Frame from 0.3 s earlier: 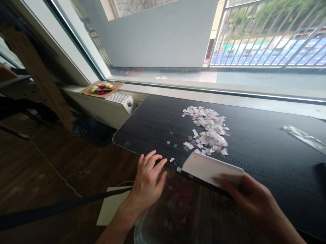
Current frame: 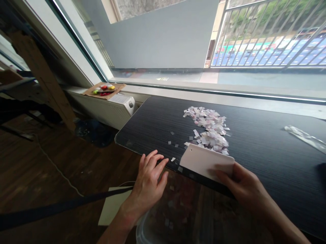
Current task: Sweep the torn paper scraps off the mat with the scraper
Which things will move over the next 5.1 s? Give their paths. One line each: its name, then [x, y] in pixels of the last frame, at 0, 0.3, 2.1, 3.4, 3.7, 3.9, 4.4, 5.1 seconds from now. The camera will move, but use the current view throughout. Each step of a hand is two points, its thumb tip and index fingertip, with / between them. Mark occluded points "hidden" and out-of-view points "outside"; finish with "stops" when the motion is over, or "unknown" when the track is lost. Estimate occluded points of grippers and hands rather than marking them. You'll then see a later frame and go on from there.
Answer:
white plastic scraper: [207, 163] [204, 166] [309, 189] [265, 175] [249, 170] [255, 172] [239, 171] outside
left hand: [162, 171]/[169, 161] [162, 171]/[169, 162] [169, 169]/[175, 160] [177, 167]/[185, 160] [192, 168]/[203, 163] [190, 169]/[199, 162] [185, 170]/[193, 162] [172, 173]/[178, 164]
right hand: [215, 171]/[212, 167] [213, 175]/[209, 170] [297, 190]/[293, 184] [272, 187]/[268, 180] [261, 182]/[257, 176] [261, 184]/[256, 177] [255, 183]/[249, 178] outside

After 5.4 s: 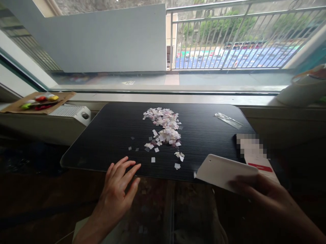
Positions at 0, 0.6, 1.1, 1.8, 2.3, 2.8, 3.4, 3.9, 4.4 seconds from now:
white plastic scraper: [227, 174] [218, 161] [217, 171] [185, 158] [192, 158] [227, 161] [222, 170] [227, 186] [204, 161]
right hand: [235, 181]/[234, 180] [226, 168]/[225, 168] [227, 177]/[225, 176] [192, 164]/[190, 164] [200, 164]/[197, 163] [231, 169]/[231, 168] [232, 177]/[229, 176] [236, 190]/[233, 190] [212, 166]/[210, 164]

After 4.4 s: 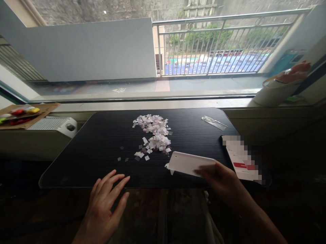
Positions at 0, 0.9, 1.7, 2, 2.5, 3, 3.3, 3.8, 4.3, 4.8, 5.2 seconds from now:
white plastic scraper: [192, 165] [205, 169] [208, 175] [206, 172] [194, 177] [175, 163] [164, 155] [142, 153] [128, 142] [122, 145] [116, 167]
left hand: [123, 194]/[130, 179] [124, 192]/[131, 179] [124, 192]/[131, 179] [125, 192]/[132, 179] [125, 192]/[132, 179] [123, 195]/[131, 180] [121, 195]/[129, 180] [115, 196]/[124, 180] [111, 198]/[118, 181] [101, 201]/[109, 184] [85, 201]/[93, 185]
right hand: [199, 169]/[198, 167] [209, 174]/[209, 172] [214, 178]/[214, 178] [214, 177]/[213, 176] [197, 186]/[197, 185] unknown

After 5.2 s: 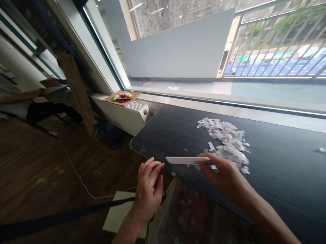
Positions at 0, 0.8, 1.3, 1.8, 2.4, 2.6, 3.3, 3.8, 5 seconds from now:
white plastic scraper: [187, 161] [203, 172] [198, 181] [199, 168] [236, 183] [233, 188] [227, 193] [229, 193] [235, 192]
left hand: [158, 175]/[165, 165] [156, 172]/[162, 161] [161, 173]/[167, 162] [162, 172]/[169, 162] [166, 174]/[173, 164] [166, 174]/[172, 164] unknown
right hand: [204, 162]/[197, 161] [216, 179]/[200, 174] [209, 192]/[193, 183] [221, 183]/[204, 176] [246, 193]/[238, 184] [245, 196]/[238, 187] [240, 208]/[233, 195] [242, 207]/[233, 196] [250, 201]/[242, 194]

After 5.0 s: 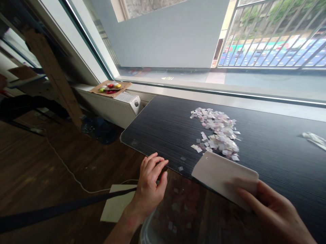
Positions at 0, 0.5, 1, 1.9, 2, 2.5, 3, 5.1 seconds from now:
white plastic scraper: [225, 178] [209, 156] [205, 164] [218, 178] [220, 180] [215, 175] [209, 171] hidden
left hand: [162, 171]/[169, 163] [161, 172]/[169, 163] [162, 173]/[169, 163] [167, 176]/[176, 167] [167, 176]/[175, 167] [167, 177]/[175, 168] [167, 177]/[175, 168] [178, 186]/[181, 194]
right hand: [238, 186]/[231, 180] [217, 165]/[215, 159] [213, 170]/[208, 166] [233, 185]/[225, 179] [234, 185]/[225, 179] [229, 180]/[221, 175] [220, 177]/[214, 172] unknown

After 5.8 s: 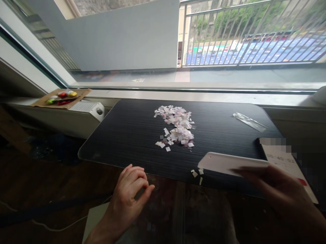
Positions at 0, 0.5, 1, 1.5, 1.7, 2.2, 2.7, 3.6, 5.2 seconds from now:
white plastic scraper: [232, 165] [241, 179] [235, 180] [223, 171] [230, 181] [216, 143] [212, 148] [178, 169] [230, 169]
left hand: [149, 183]/[148, 189] [147, 178]/[151, 172] [147, 179]/[152, 175] [149, 180]/[154, 176] [147, 180]/[153, 176] [147, 176]/[153, 170] [142, 171]/[149, 165] [137, 166]/[140, 154] [139, 167]/[139, 154]
right hand: [239, 170]/[233, 168] [248, 181]/[246, 182] [245, 183]/[239, 182] [238, 180]/[231, 177] [240, 184]/[233, 183] [223, 153]/[219, 147] [216, 157]/[212, 149] [188, 173]/[182, 170] [237, 179]/[232, 172]

